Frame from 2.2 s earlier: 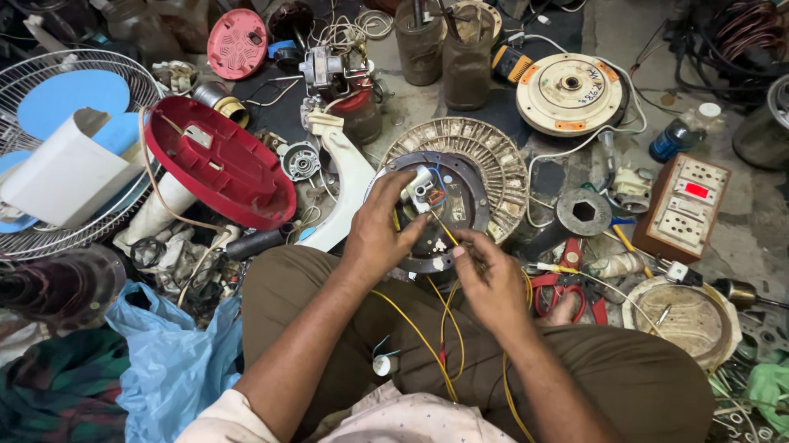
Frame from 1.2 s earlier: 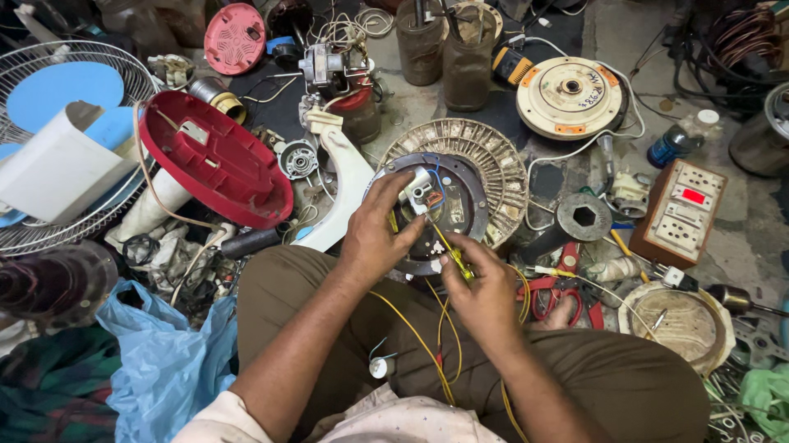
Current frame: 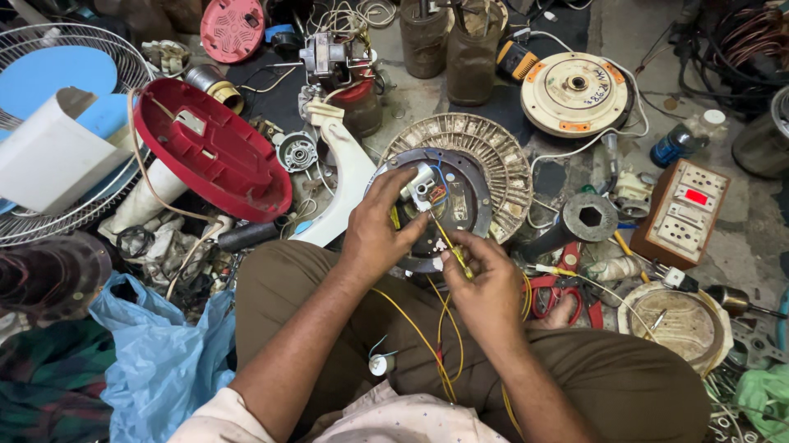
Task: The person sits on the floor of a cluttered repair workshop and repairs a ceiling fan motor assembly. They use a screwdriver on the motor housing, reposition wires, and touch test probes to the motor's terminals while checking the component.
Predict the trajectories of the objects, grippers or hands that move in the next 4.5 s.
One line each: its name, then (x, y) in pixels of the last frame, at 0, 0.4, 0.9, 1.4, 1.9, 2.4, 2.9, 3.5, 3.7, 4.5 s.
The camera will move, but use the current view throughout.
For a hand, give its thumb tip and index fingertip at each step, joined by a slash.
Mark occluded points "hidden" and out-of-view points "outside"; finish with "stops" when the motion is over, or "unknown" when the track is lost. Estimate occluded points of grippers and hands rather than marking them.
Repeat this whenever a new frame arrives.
yellow-handled screwdriver: (452, 247) (469, 254) (464, 208) (452, 210) (446, 208) (455, 196) (462, 249) (457, 250) (457, 249) (463, 246)
left hand: (426, 217)/(411, 168) (427, 220)/(418, 169) (419, 224)/(421, 173) (414, 228)/(415, 175) (420, 229)/(419, 176) (420, 225)/(444, 187) (427, 218)/(444, 181) (429, 219)/(443, 183) stops
right hand: (448, 254)/(456, 235) (459, 253)/(466, 234) (445, 213)/(450, 196) (437, 217)/(440, 209) (434, 219)/(436, 208) (431, 212)/(457, 178) (458, 255)/(461, 234) (449, 255)/(457, 234) (450, 255)/(458, 235) (468, 240)/(460, 243)

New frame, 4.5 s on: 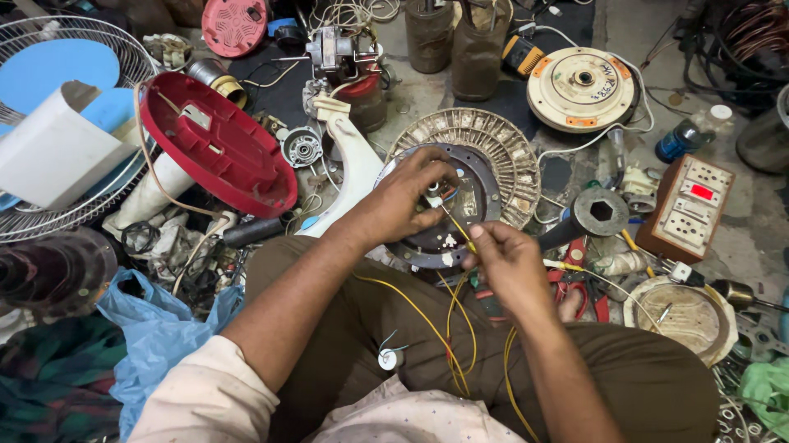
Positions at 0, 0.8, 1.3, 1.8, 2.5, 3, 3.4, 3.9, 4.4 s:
yellow-handled screwdriver: (467, 241) (466, 233) (467, 235) (513, 210) (518, 190) (515, 220) (499, 223) (466, 232) (475, 230)
left hand: (439, 217)/(453, 180) (439, 220)/(455, 182) (439, 222)/(455, 183) (451, 210)/(426, 145) (450, 220)/(439, 173) (451, 218)/(421, 186) (468, 239)/(458, 234) (450, 247)/(443, 234) (431, 240)/(432, 230)
right hand: (473, 235)/(465, 238) (465, 238)/(468, 235) (464, 242)/(468, 238) (502, 218)/(501, 213) (497, 196)/(500, 194) (494, 216)/(494, 227) (485, 229)/(482, 238) (454, 235)/(446, 215) (465, 239)/(458, 218)

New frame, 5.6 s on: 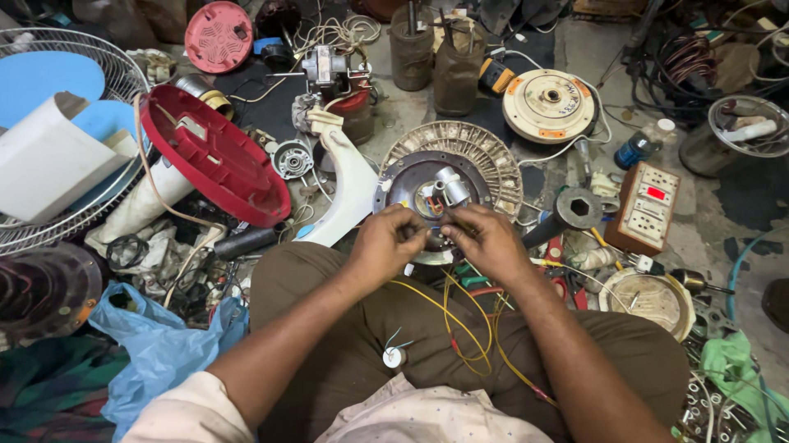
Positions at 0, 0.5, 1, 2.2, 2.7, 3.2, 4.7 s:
yellow-handled screwdriver: (461, 224) (462, 226) (459, 214) (451, 191) (440, 224) (436, 222) (434, 219)
dark round ceiling fan motor: (433, 207) (431, 208) (424, 208) (417, 201) stops
left hand: (426, 235)/(420, 232) (416, 215)/(437, 173) (412, 210)/(442, 172) (404, 196)/(411, 148) (408, 193)/(399, 146) (413, 195)/(398, 147) (414, 196)/(402, 148)
right hand: (444, 231)/(446, 215) (443, 231)/(446, 219) (444, 218)/(448, 206) (438, 188)/(439, 176) (433, 230)/(439, 211) (427, 221)/(434, 199) (430, 224)/(435, 210)

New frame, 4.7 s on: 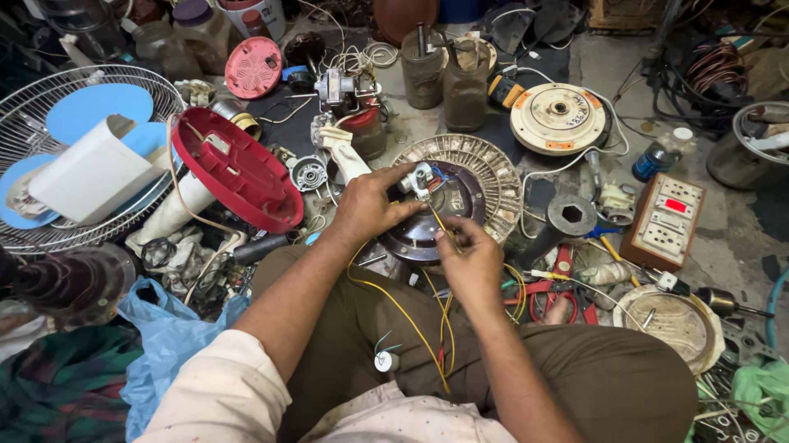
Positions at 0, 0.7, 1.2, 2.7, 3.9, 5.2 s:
yellow-handled screwdriver: (445, 231) (450, 234) (480, 189) (448, 220) stops
left hand: (423, 209)/(412, 162) (424, 208)/(413, 163) (419, 210)/(419, 163) (430, 233)/(428, 232) (397, 216)/(406, 175) (408, 222)/(406, 175)
right hand: (441, 236)/(447, 223) (447, 240)/(451, 231) (462, 199)/(457, 185) (437, 234)/(432, 217) (434, 223)/(440, 218) (430, 221)/(434, 208)

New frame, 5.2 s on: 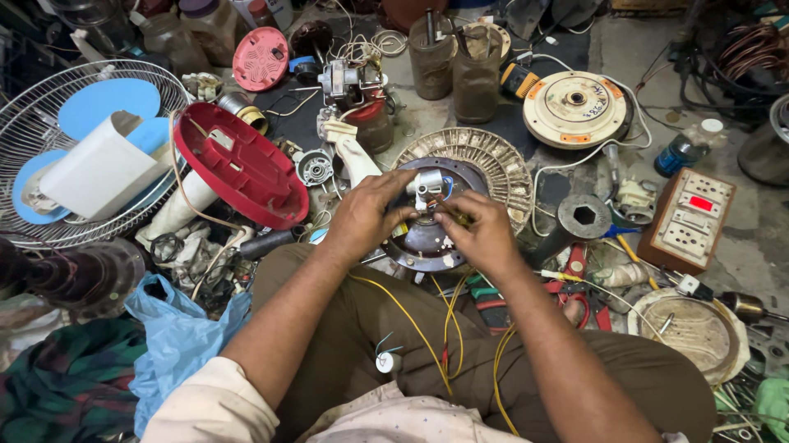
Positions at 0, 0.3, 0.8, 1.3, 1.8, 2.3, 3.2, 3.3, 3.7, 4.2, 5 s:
yellow-handled screwdriver: (455, 215) (454, 216) (464, 199) (466, 198) (461, 199) (458, 200) (470, 207) (471, 205) (481, 200) (477, 200) (474, 202)
left hand: (414, 217)/(413, 169) (414, 218)/(413, 170) (416, 219)/(412, 171) (415, 218)/(451, 179) (411, 221)/(439, 191) (403, 234)/(412, 164) (416, 243)/(417, 238) (425, 233)/(419, 229) (402, 212)/(409, 167) (414, 223)/(424, 166) (415, 217)/(422, 165)
right hand: (437, 216)/(442, 203) (436, 217)/(437, 203) (437, 211)/(454, 194) (434, 209)/(461, 177) (432, 210)/(444, 206) (440, 210)/(445, 213) (436, 221)/(451, 213) (439, 220)/(455, 210) (446, 209)/(469, 201) (440, 205)/(462, 201) (438, 204)/(461, 205)

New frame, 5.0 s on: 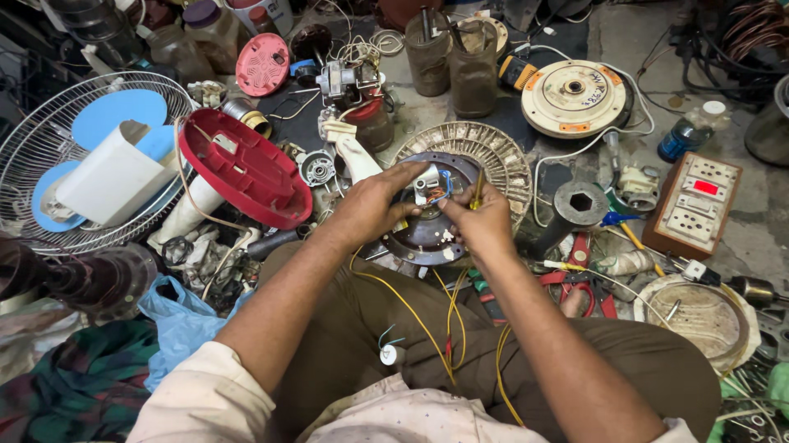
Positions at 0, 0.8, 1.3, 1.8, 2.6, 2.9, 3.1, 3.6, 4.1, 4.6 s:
left hand: (418, 213)/(423, 161) (418, 214)/(429, 160) (419, 214)/(431, 160) (419, 213)/(431, 160) (436, 223)/(428, 224) (429, 224)/(418, 216) (405, 218)/(406, 162) (413, 213)/(419, 161) stops

